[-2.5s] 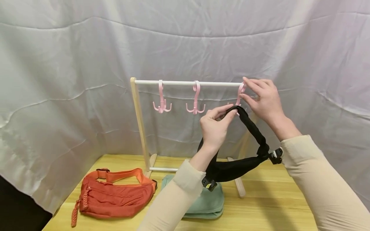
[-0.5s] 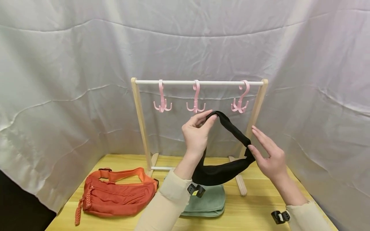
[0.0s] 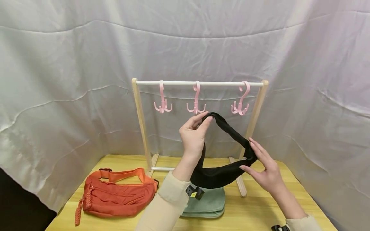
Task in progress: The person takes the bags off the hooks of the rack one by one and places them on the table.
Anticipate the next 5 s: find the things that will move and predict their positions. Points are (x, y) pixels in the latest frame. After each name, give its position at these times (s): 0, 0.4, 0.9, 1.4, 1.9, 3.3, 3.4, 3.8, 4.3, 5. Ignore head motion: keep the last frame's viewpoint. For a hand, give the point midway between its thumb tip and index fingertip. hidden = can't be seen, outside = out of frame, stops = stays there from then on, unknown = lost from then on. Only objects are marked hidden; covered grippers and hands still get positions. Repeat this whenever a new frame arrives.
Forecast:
black shoulder bag: (217, 176) (214, 177) (214, 179) (216, 185) (218, 184) (223, 186) (224, 187) (228, 190) (231, 192) (242, 196)
left hand: (211, 115) (205, 115) (201, 118) (197, 121) (195, 125) (189, 147) (190, 149) (192, 155) (195, 158) (207, 162)
right hand: (247, 155) (244, 159) (245, 159) (247, 157) (251, 155) (260, 153) (260, 153) (264, 156) (268, 161) (280, 164)

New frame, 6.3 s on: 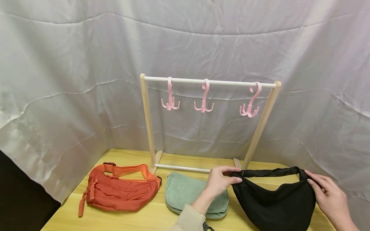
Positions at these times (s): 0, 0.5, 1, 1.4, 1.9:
right hand: (309, 175) (310, 177) (308, 182) (304, 186) (301, 191)

